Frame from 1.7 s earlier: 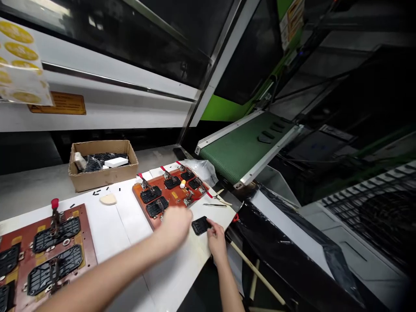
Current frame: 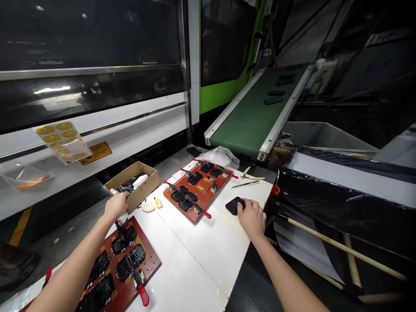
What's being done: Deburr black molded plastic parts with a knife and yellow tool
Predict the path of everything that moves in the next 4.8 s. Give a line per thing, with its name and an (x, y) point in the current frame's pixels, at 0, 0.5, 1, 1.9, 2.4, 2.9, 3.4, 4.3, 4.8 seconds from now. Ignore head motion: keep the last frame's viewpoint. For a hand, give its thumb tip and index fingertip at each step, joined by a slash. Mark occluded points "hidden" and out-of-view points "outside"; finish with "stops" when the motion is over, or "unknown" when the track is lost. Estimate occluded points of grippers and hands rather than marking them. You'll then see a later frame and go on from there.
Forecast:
small yellow and white spool: (159, 204) (159, 204) (190, 190) (249, 165) (225, 159) (206, 155) stops
black molded plastic part: (235, 205) (236, 206) (235, 207) (239, 207) (239, 207) (239, 207) (240, 208) (205, 186) (207, 186)
left hand: (131, 201)/(127, 199) (129, 199)/(127, 196) (163, 206)/(163, 200) (246, 255)/(246, 252) unknown
right hand: (242, 204)/(244, 200) (242, 205)/(245, 201) (244, 206)/(245, 201) (248, 157)/(249, 158) unknown

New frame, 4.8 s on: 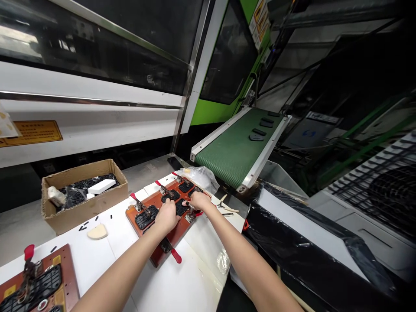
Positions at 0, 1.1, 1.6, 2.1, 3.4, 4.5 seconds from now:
black molded plastic part: (155, 230) (155, 230) (155, 230) (155, 230) (153, 231) (130, 251)
cream-handled flush cutters: (224, 205) (224, 205) (224, 205) (224, 205) (222, 203) (221, 186)
left hand: (180, 215)/(176, 207) (173, 209)/(169, 205) (146, 239)/(142, 232) (155, 239)/(151, 226) (154, 243)/(152, 230) (130, 257)/(131, 252)

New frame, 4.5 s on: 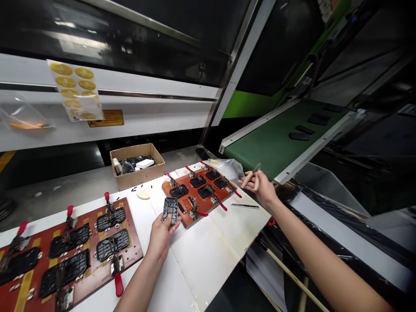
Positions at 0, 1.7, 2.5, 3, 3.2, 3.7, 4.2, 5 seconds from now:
black molded plastic part: (170, 211) hidden (159, 240) (162, 246) (162, 244) (153, 237) (157, 236) (124, 228)
cream-handled flush cutters: (252, 178) (168, 239) (165, 245) (169, 244) (169, 248) (160, 237) (159, 246) (225, 288)
right hand: (260, 172)/(243, 174) (158, 256)/(170, 238) (158, 262)/(170, 247) (175, 257)/(175, 246) (181, 253)/(178, 247) (152, 242)/(156, 240) (161, 249)/(155, 241) (206, 283)/(206, 292)

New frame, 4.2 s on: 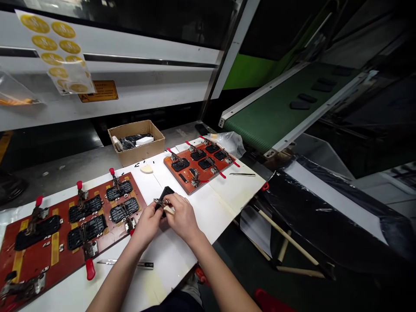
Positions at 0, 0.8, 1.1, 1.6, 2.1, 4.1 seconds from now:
black molded plastic part: (164, 199) (134, 195) (150, 197) (125, 196) (204, 246) (229, 186)
cream-handled flush cutters: (166, 208) (225, 233) (174, 144) (162, 209) (170, 210) (170, 210)
left hand: (167, 207)/(170, 203) (133, 203)/(130, 194) (147, 205)/(148, 197) (131, 201)/(128, 190) (195, 234)/(212, 236) (163, 262)/(164, 266)
right hand: (169, 209)/(163, 203) (209, 229)/(210, 235) (167, 149)/(166, 155) (159, 209)/(162, 201) (212, 230)/(199, 247) (231, 202)/(234, 198)

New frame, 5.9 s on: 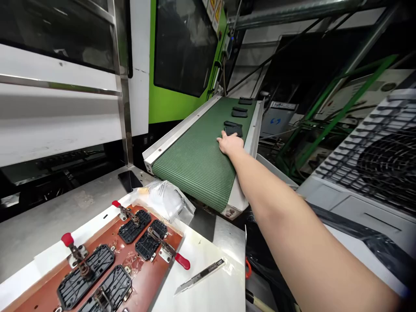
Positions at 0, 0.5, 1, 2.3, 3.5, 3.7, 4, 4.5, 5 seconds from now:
black molded plastic part: (233, 132) (212, 137) hidden hidden hidden hidden hidden hidden hidden

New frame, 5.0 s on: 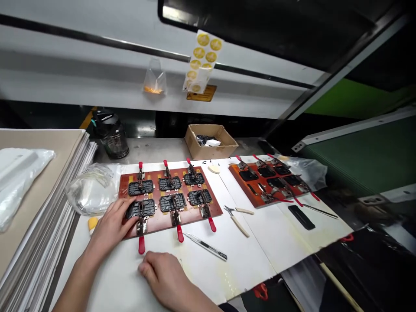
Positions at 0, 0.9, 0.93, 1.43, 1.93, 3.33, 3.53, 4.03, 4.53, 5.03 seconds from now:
black molded plastic part: (194, 179) (193, 180) (193, 181) (191, 180) (211, 174) (180, 286) (173, 277) (166, 262) (161, 257) (161, 257)
silver utility knife: (207, 247) (207, 247) (207, 247) (207, 247) (207, 247) (207, 247) (194, 246) (179, 256) (161, 270) (160, 266)
left hand: (137, 214)/(138, 199) (197, 159)/(194, 163) (196, 160)/(194, 163) (201, 154)/(200, 153) (208, 176)/(210, 167) (197, 274)/(203, 274) (186, 265)/(194, 261) (170, 253)/(178, 237) (166, 248)/(171, 231) (163, 255)/(169, 232)
right hand: (144, 265)/(144, 274) (204, 177)/(200, 170) (203, 177)/(200, 170) (203, 176)/(199, 169) (223, 170)/(216, 168) (210, 254)/(204, 246) (205, 257)/(201, 251) (183, 260)/(182, 279) (163, 271)/(169, 293) (162, 267)/(170, 288)

